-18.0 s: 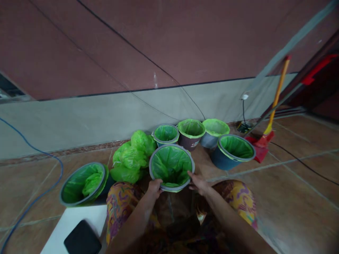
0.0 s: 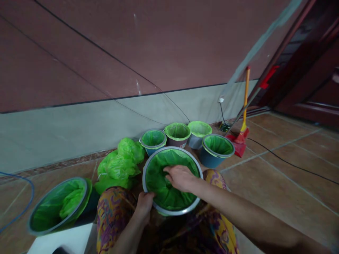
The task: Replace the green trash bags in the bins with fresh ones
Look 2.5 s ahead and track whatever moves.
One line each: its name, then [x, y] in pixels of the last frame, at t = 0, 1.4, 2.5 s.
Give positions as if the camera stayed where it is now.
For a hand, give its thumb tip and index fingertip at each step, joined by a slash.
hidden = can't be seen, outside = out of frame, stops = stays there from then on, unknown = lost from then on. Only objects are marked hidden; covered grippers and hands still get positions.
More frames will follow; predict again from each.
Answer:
gray-rimmed bin with green liner: [172, 181] [191, 154] [194, 153]
left hand: [158, 193]/[158, 193] [181, 158]/[181, 158] [184, 158]/[184, 157]
right hand: [168, 176]/[166, 170] [204, 158]/[203, 160] unknown

